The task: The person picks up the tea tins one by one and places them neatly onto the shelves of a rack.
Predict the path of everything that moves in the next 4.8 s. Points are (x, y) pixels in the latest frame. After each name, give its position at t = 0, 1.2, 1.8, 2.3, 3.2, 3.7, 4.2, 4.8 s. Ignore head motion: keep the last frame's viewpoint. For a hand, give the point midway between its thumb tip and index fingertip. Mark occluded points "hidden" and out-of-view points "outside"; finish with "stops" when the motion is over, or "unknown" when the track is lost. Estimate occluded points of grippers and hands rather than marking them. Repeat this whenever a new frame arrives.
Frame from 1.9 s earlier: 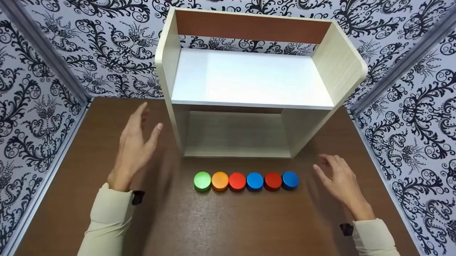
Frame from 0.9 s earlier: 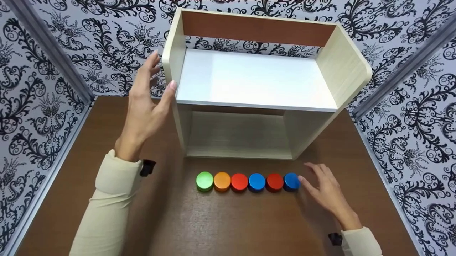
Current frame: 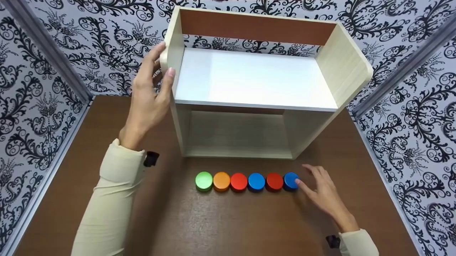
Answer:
blue tea tin: (291, 181) (291, 181) (291, 181) (291, 181) (292, 181) (292, 182) (295, 180) (296, 172)
right hand: (301, 176) (297, 182) (294, 184) (292, 183) (288, 184) (289, 184) (293, 182) (292, 175)

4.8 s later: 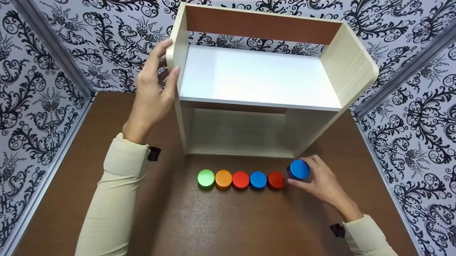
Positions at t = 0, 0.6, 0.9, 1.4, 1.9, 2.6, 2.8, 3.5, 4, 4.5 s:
blue tea tin: (299, 171) (289, 163) (283, 160) (277, 157) (271, 154) (261, 143) (258, 138) (246, 108) (235, 85) (223, 80)
right hand: (294, 174) (286, 166) (280, 164) (273, 163) (266, 159) (256, 149) (251, 145) (239, 114) (230, 92) (219, 86)

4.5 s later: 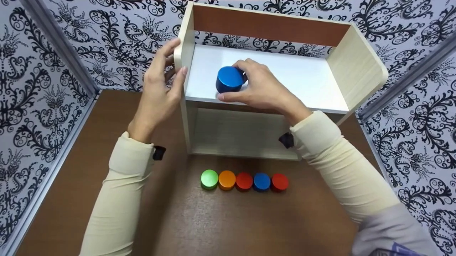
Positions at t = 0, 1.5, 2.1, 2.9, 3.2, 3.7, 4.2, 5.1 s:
blue tea tin: (229, 80) (219, 78) stops
right hand: (226, 87) (217, 85) stops

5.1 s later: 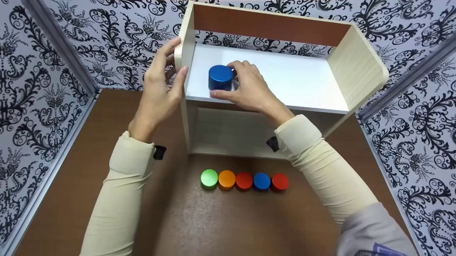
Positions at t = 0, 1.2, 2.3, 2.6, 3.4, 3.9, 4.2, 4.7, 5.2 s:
right hand: (219, 83) (256, 96) (287, 140) (287, 150) (283, 171) (282, 176) (281, 179) (279, 182) (278, 184)

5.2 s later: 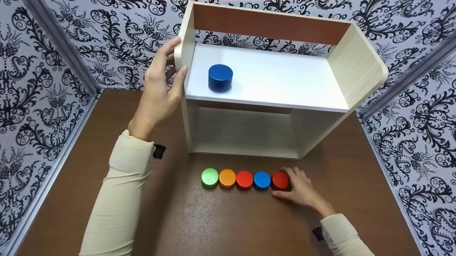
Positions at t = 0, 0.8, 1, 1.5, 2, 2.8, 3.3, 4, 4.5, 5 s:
red tea tin: (280, 181) (280, 181) (280, 181) (280, 181) (280, 181) (280, 181) (282, 178) (286, 168) (284, 162) (283, 152)
right hand: (278, 183) (277, 183) (277, 183) (277, 183) (277, 184) (277, 185) (280, 181) (282, 173) (279, 169) (279, 159)

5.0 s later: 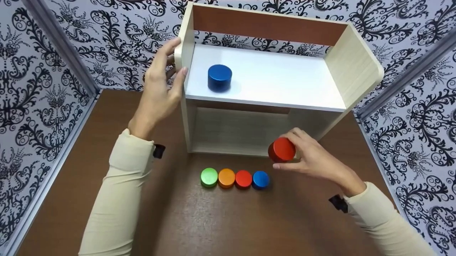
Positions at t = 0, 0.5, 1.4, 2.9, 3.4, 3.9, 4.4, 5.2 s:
red tea tin: (281, 151) (283, 139) (284, 98) (272, 82) (271, 83) stops
right hand: (277, 158) (278, 146) (278, 107) (269, 90) stops

